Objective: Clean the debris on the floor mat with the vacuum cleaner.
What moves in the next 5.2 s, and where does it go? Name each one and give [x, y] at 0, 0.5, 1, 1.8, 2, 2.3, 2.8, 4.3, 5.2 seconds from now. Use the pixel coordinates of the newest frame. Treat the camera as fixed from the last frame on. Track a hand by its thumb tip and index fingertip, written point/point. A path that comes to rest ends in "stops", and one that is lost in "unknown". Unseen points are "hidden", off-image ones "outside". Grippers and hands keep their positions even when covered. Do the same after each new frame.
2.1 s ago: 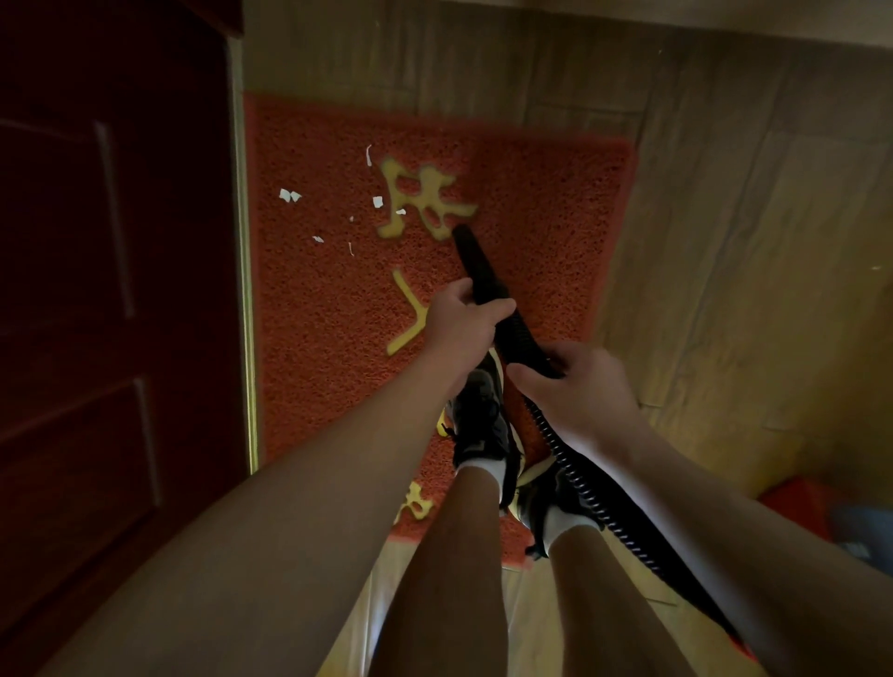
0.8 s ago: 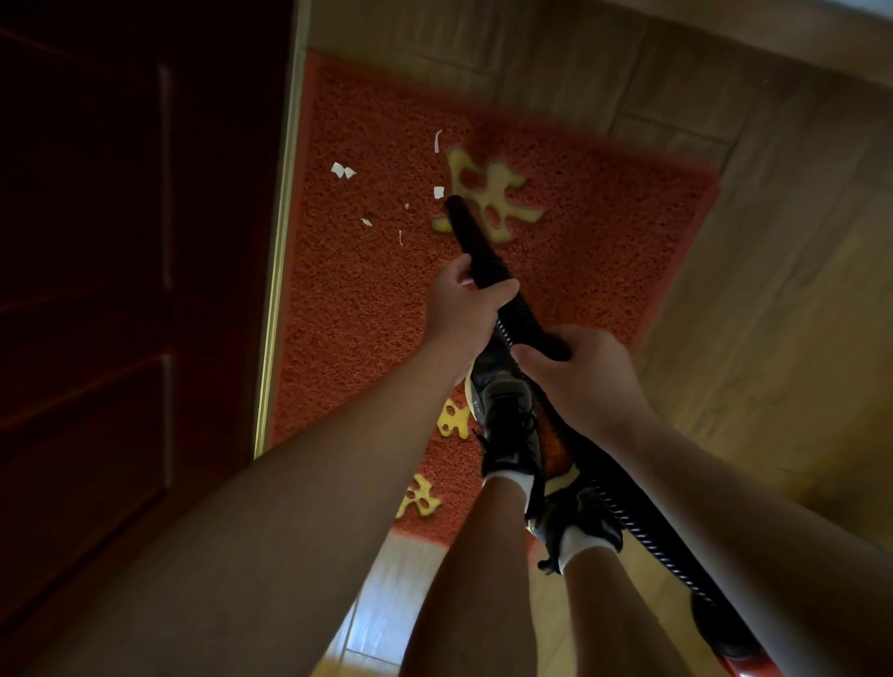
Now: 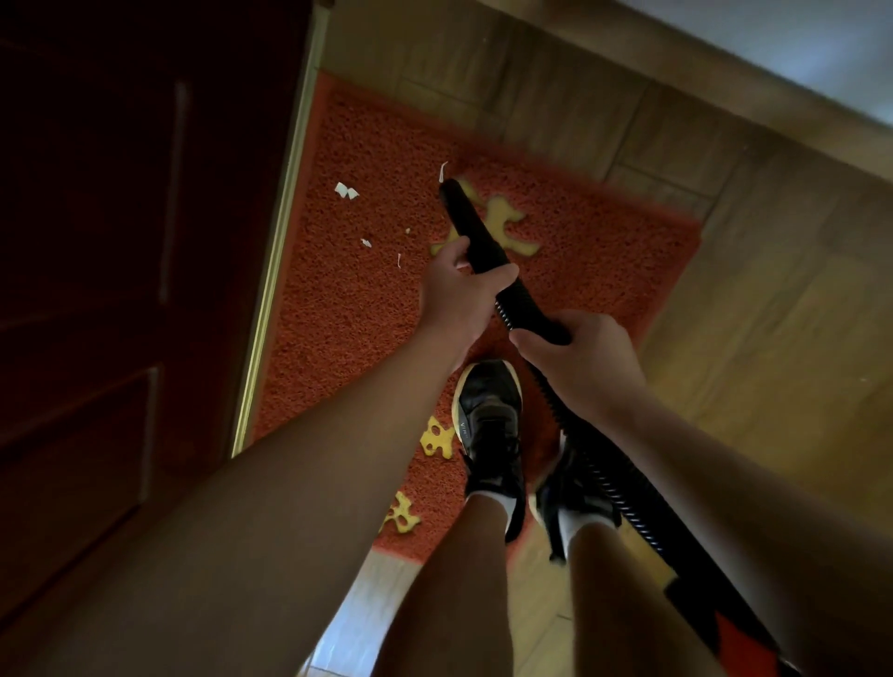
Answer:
black vacuum cleaner hose with nozzle: [520, 309] [512, 296] [504, 316] [480, 351] [472, 352] [457, 343] [447, 318] [420, 286] [483, 349]
left hand: [516, 263]/[476, 240] [513, 251]/[471, 233] [497, 278]/[466, 260] [472, 311]/[442, 299] [462, 317]/[436, 301] [445, 307]/[415, 294] [436, 281]/[401, 269] [408, 249]/[383, 239] [481, 306]/[462, 289]
right hand: [518, 330]/[538, 359] [509, 316]/[528, 341] [501, 339]/[524, 367] [479, 375]/[526, 396] [470, 378]/[518, 395] [454, 367]/[505, 380] [444, 338]/[494, 354] [414, 303]/[458, 323] [479, 368]/[526, 403]

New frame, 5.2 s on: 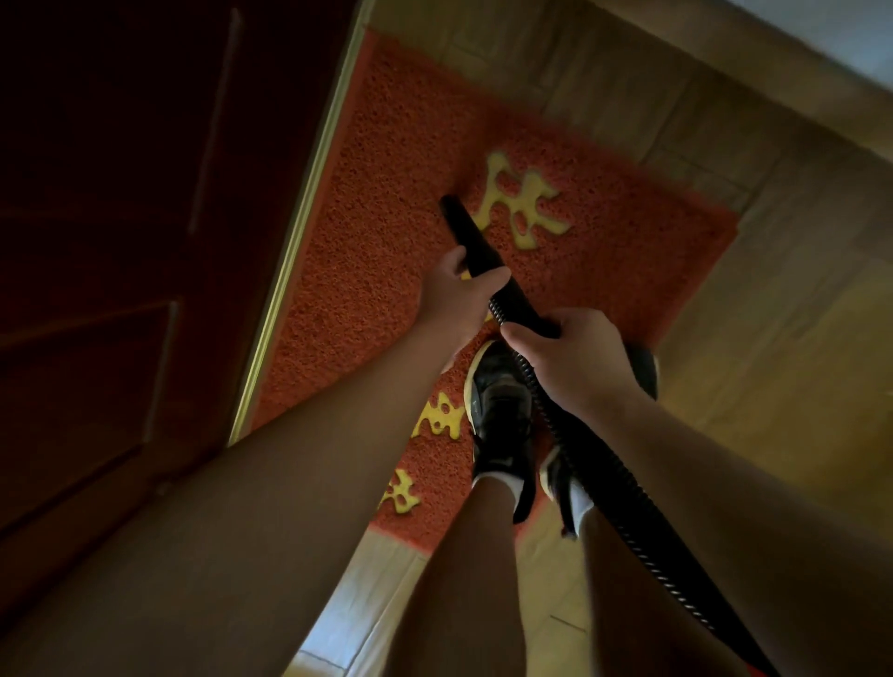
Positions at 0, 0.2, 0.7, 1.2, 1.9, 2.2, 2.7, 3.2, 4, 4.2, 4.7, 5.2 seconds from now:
black vacuum cleaner hose with nozzle: [513, 306] [523, 338] [564, 396] [542, 467] [464, 553] [466, 600] [509, 664] outside outside outside outside outside
left hand: [516, 260]/[494, 250] [522, 298]/[496, 284] [556, 362]/[537, 343] [541, 431]/[509, 398] [461, 518]/[438, 473] [476, 577]/[443, 507] [509, 626]/[468, 564] outside/[502, 642] outside outside outside outside
right hand: [509, 322]/[556, 357] [519, 356]/[552, 393] [561, 416]/[588, 456] [532, 490]/[554, 521] [452, 583]/[475, 611] [455, 627]/[474, 638] outside outside outside outside outside outside

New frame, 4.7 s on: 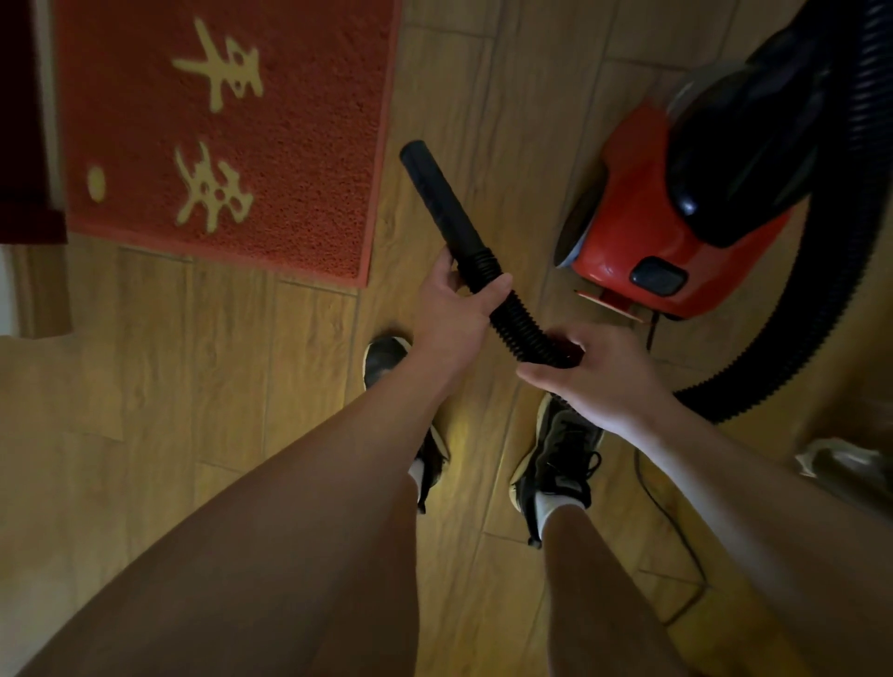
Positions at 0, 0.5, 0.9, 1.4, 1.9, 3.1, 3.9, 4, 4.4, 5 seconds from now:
black vacuum cleaner hose with nozzle: [518, 328] [564, 335] [578, 346] [586, 338] [585, 340] [494, 342] [438, 319] [440, 318] [439, 306] [434, 295]
left hand: [521, 271]/[482, 239] [566, 286]/[552, 251] [570, 285]/[544, 246] [583, 273]/[557, 239] [582, 268]/[555, 237] [431, 255]/[407, 229] [329, 235]/[329, 234] [331, 234]/[334, 236] [331, 228]/[344, 241] [315, 228]/[329, 243]
right hand: [520, 363]/[527, 347] [596, 344]/[598, 338] [650, 291]/[688, 282] [669, 272]/[699, 274] [668, 274]/[702, 268] [534, 264]/[554, 256] [398, 181]/[426, 177] [394, 166]/[421, 166] [384, 135]/[407, 121] [361, 125]/[388, 117]

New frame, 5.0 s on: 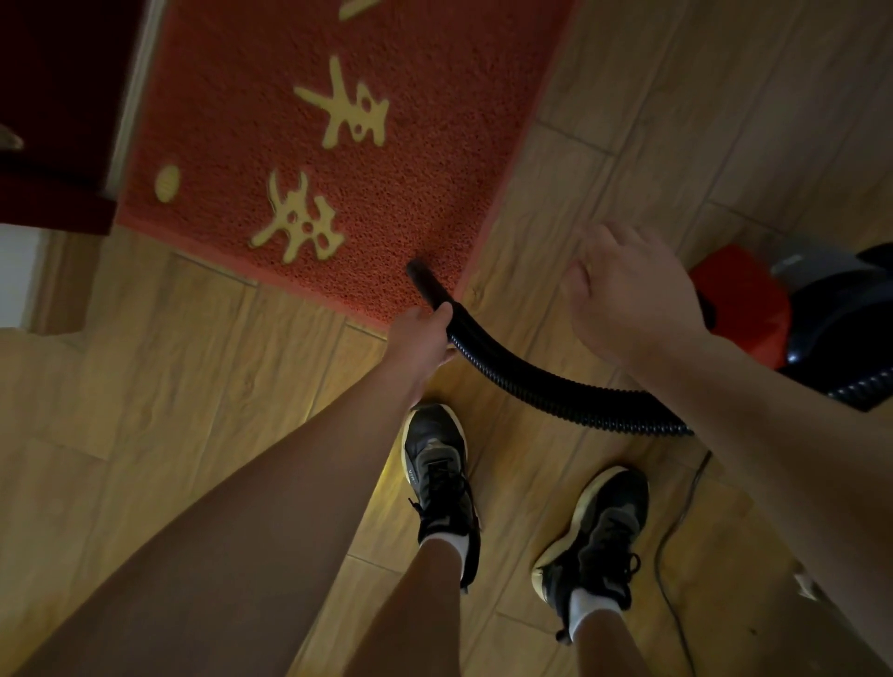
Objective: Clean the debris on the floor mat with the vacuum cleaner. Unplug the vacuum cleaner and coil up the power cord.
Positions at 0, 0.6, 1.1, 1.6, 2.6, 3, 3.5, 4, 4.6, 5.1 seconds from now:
black vacuum cleaner hose with nozzle: [519, 378] outside stops
left hand: [446, 306]/[445, 317] [459, 275]/[419, 239] [782, 29]/outside unknown
right hand: [581, 256]/[584, 242] [671, 270]/[662, 253] unknown

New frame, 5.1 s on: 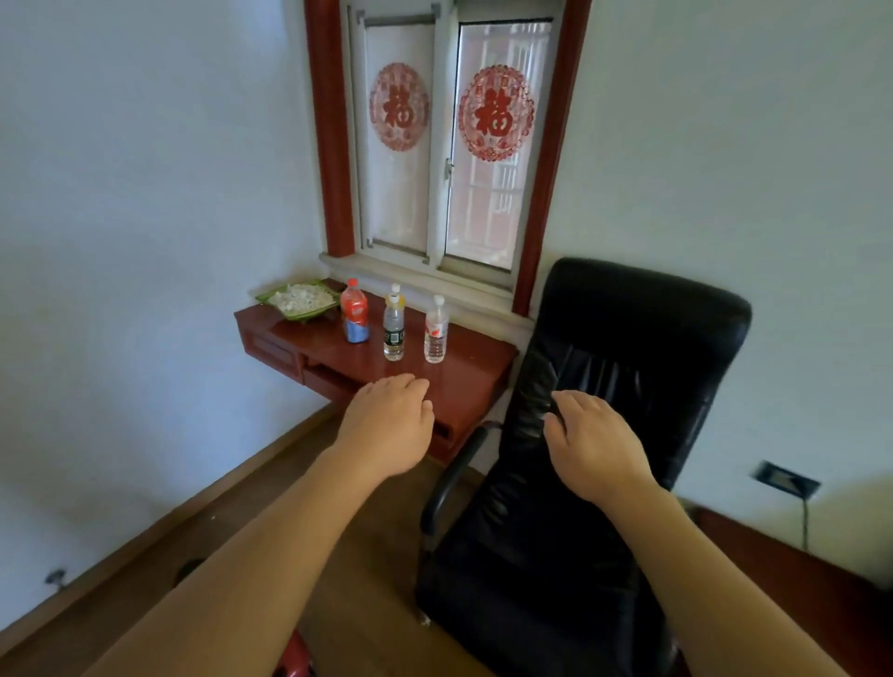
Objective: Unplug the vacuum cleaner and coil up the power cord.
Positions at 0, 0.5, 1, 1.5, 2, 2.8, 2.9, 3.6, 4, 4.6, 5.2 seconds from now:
left hand: [429, 393]/[426, 372] [597, 393]/[600, 375] [856, 499]/[832, 510] outside outside outside/[875, 457] [892, 475]/[869, 463] [827, 521]/[804, 511] [826, 543]/[798, 534] [805, 544]/[798, 544] [800, 542]/[792, 536]
right hand: [550, 410]/[554, 392] [731, 453]/[737, 449] outside outside outside outside outside outside [874, 525]/[866, 527] [837, 509]/[833, 510] [802, 484]/[795, 492]

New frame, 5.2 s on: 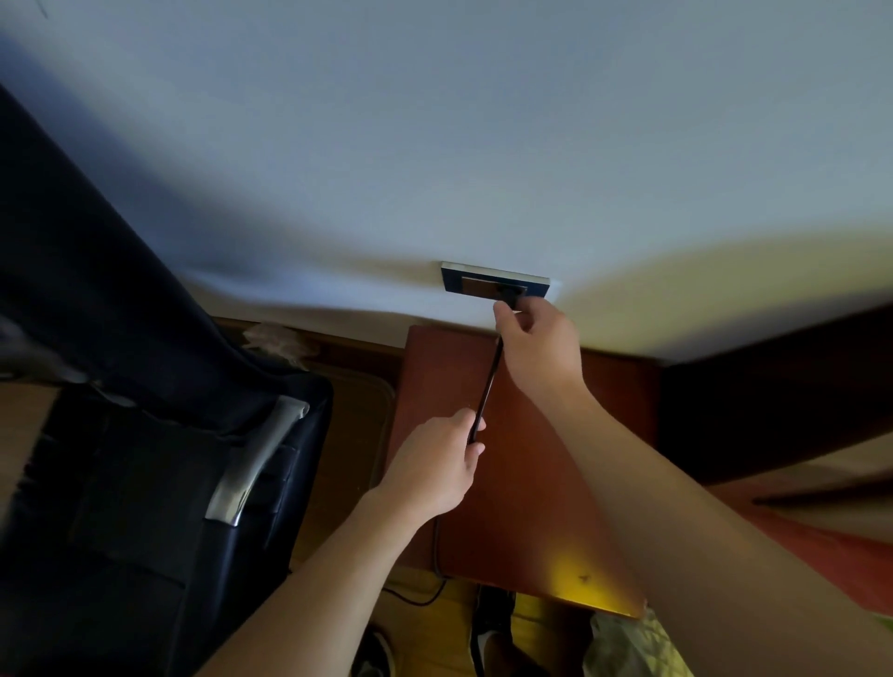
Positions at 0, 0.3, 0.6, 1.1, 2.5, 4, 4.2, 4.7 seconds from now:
black power cord with plug: [493, 373] [496, 375] [496, 372] [491, 366] [445, 392] outside hidden hidden
left hand: [482, 433]/[482, 409] [485, 437]/[484, 417] [472, 440]/[478, 429] [465, 441]/[474, 432] outside unknown

